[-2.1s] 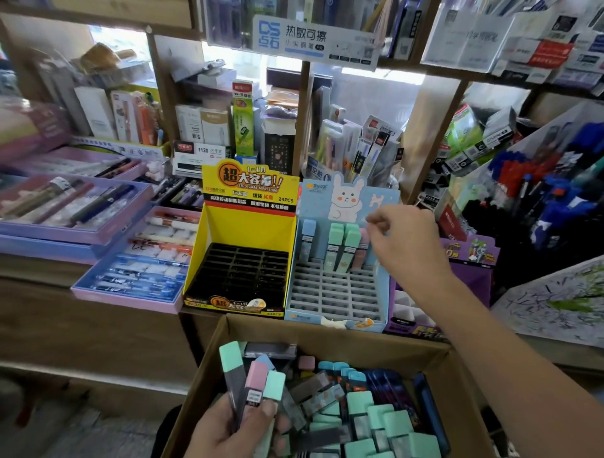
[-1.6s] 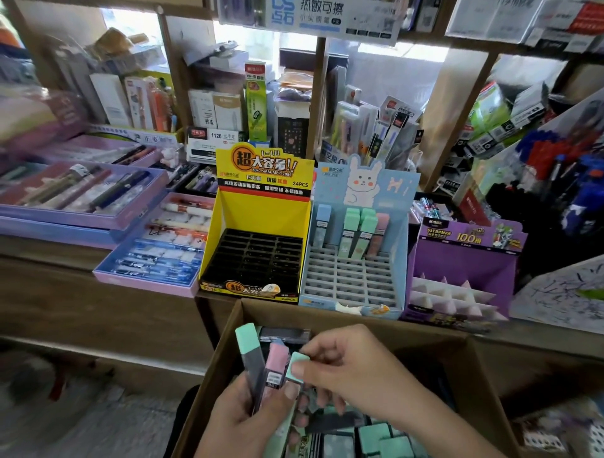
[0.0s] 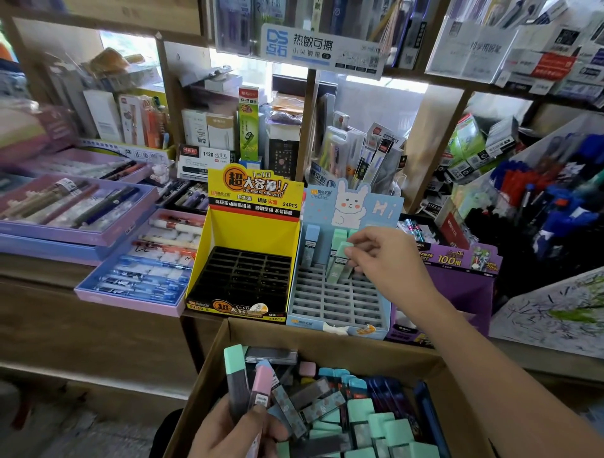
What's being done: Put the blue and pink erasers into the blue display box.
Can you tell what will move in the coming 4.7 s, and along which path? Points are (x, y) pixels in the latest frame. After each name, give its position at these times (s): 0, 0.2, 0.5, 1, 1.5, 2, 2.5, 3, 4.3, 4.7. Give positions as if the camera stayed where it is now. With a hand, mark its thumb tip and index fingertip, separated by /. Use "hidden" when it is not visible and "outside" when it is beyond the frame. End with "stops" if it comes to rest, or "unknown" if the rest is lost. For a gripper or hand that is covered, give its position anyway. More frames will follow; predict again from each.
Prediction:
pink-capped slim case: hidden (262, 399) (266, 396) (268, 408) (300, 375) (387, 252) (380, 253) stops
green-capped slim case: hidden (238, 381) (236, 381) (240, 379) (247, 379) (251, 379) (252, 378) (252, 377) (272, 376) (328, 339)
right hand: (349, 250)/(348, 246) (346, 249)/(346, 245) (353, 251)/(351, 239) (282, 371)/(278, 365) (319, 338)/(318, 334) (396, 239)/(402, 235) (384, 235)/(388, 234) (380, 238)/(385, 237) (379, 409)/(374, 399) (378, 443)/(372, 423)

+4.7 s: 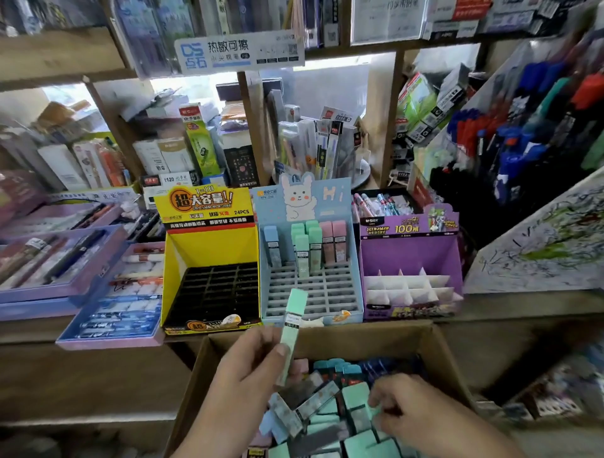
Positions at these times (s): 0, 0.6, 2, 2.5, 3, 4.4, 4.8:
green-capped slim case: (290, 336) (313, 248) (313, 254) stops
blue-capped slim case: (281, 410) (281, 410) (281, 410) (281, 410) (281, 410) (286, 405) (285, 396)
blue-capped slim case: (299, 393) (299, 393) (299, 393) (299, 393) (299, 393) (282, 414) (289, 418)
green-capped slim case: (310, 442) (310, 442) (310, 442) (310, 442) (310, 442) (302, 443) (293, 438)
blue-capped slim case: (315, 402) (315, 402) (315, 402) (315, 402) (315, 402) (294, 425) hidden
left hand: (282, 344)/(297, 351) (311, 255)/(311, 254) (311, 262)/(300, 252) (310, 243)/(311, 228) (295, 269)/(302, 258) outside/(288, 440) outside/(273, 423)
right hand: (368, 425)/(364, 406) (365, 416)/(366, 406) (366, 413)/(369, 406) (366, 413)/(369, 407) (367, 413)/(368, 405) outside/(292, 401) (287, 457)/(291, 396)

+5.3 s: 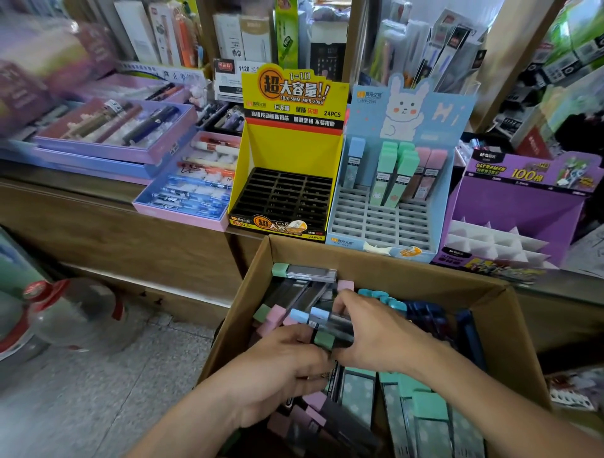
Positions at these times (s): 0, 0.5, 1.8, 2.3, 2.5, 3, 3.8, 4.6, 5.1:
blue-capped slim case: (333, 320) (323, 314) (334, 284) (353, 275) (361, 262) (384, 264) (399, 236) (370, 158) (367, 163)
blue-capped slim case: (316, 323) hidden hidden (340, 308) (333, 296) (337, 280) (333, 282) (320, 275) (320, 274)
green-capped slim case: (333, 341) (328, 329) (332, 341) (321, 328) (316, 310) (319, 293) (316, 292) (302, 286) (303, 285)
blue-capped slim case: hidden hidden hidden (325, 277) (319, 260) (318, 253) (314, 255) (297, 251) (296, 249)
left hand: (331, 367)/(331, 347) (322, 350)/(320, 321) (344, 334)/(356, 311) (344, 324)/(356, 315) (334, 299)/(345, 303) (339, 278)/(355, 277) (334, 278)/(353, 277) (319, 276)/(330, 271) (319, 276)/(329, 268)
right hand: (329, 356)/(334, 315) (330, 336)/(331, 317) (335, 307)/(319, 307) (353, 303)/(338, 293) (362, 280)/(346, 277) (386, 267)/(370, 268) (389, 249)/(411, 204) (379, 132)/(378, 129) (374, 141)/(373, 135)

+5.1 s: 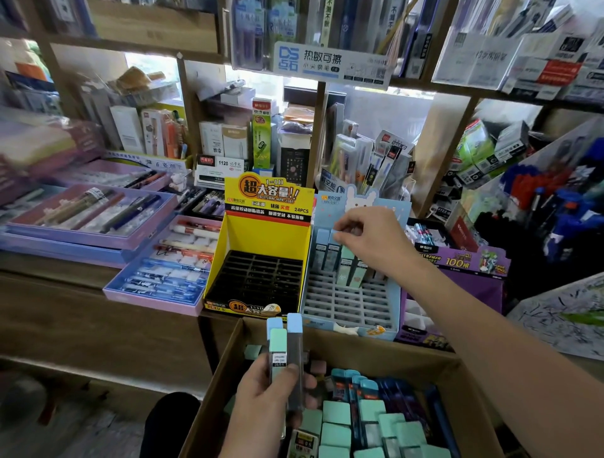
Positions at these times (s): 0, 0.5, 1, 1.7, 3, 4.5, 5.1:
blue-capped slim case: (294, 360) (295, 358) (303, 354) (309, 342) (319, 250) stops
green-capped slim case: (278, 373) (277, 372) (283, 370) (278, 372) (283, 369) (349, 293) (362, 271)
blue-capped slim case: (272, 334) (272, 334) (279, 330) (272, 334) (269, 350) (282, 367) (279, 367)
left hand: (294, 362)/(303, 353) (294, 361)/(303, 352) (302, 358)/(308, 348) (300, 357)/(304, 345) (285, 361)/(301, 359) (286, 354)/(309, 361) (283, 354)/(302, 357)
right hand: (337, 233)/(336, 228) (337, 228)/(333, 231) (303, 297)/(303, 310) (323, 307)/(317, 296) (327, 232)/(322, 228) (365, 269)/(366, 261) (372, 255)/(371, 247)

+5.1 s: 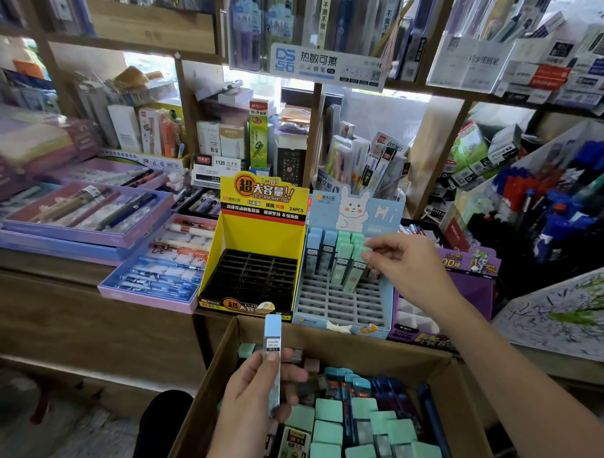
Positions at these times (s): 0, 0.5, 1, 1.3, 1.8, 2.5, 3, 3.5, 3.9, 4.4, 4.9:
green-capped slim case: (356, 270) (340, 269) stops
blue-capped slim case: (272, 364) (273, 364) (280, 360) (289, 337) (314, 261) (327, 256) (326, 258) (330, 260) (316, 255) stops
left hand: (276, 351)/(294, 354) (275, 352)/(287, 356) (284, 352)/(298, 356) (294, 334)/(306, 336) (320, 261)/(314, 267) (324, 257)/(324, 259) (321, 257)/(317, 255) (330, 243)/(332, 230) (327, 244)/(333, 229) (307, 293)/(312, 283) (275, 415)/(267, 383)
right hand: (365, 254)/(364, 246) (346, 256)/(350, 254) (363, 309)/(360, 303) (370, 421)/(370, 416) outside/(374, 449) (373, 453)/(372, 442) (376, 446)/(376, 444) (373, 456)/(372, 448) (372, 451)/(376, 444) (370, 446)/(372, 444) (307, 412)/(304, 395)

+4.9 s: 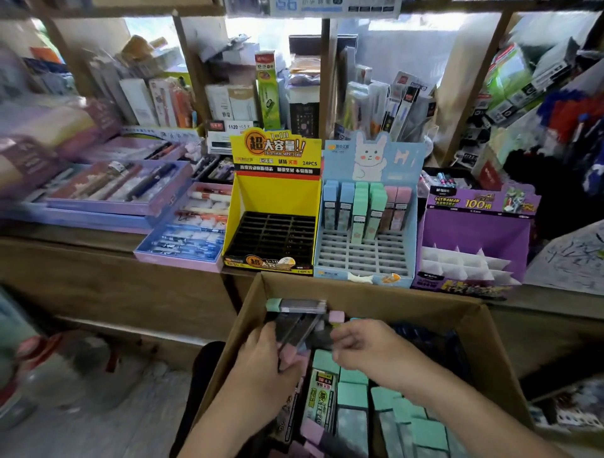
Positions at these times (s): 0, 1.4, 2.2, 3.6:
bunch of pink- and green-capped slim cases: (287, 335) (320, 340) (321, 354) (286, 323)
pink-capped slim case: (302, 337) (343, 340) (344, 352) (341, 331)
left hand: (300, 357)/(292, 331) (327, 356)/(330, 345) (340, 370)/(339, 333) (319, 345)/(308, 336)
right hand: (332, 355)/(328, 341) (330, 344)/(328, 349) (334, 353)/(318, 348) (367, 304)/(356, 322)

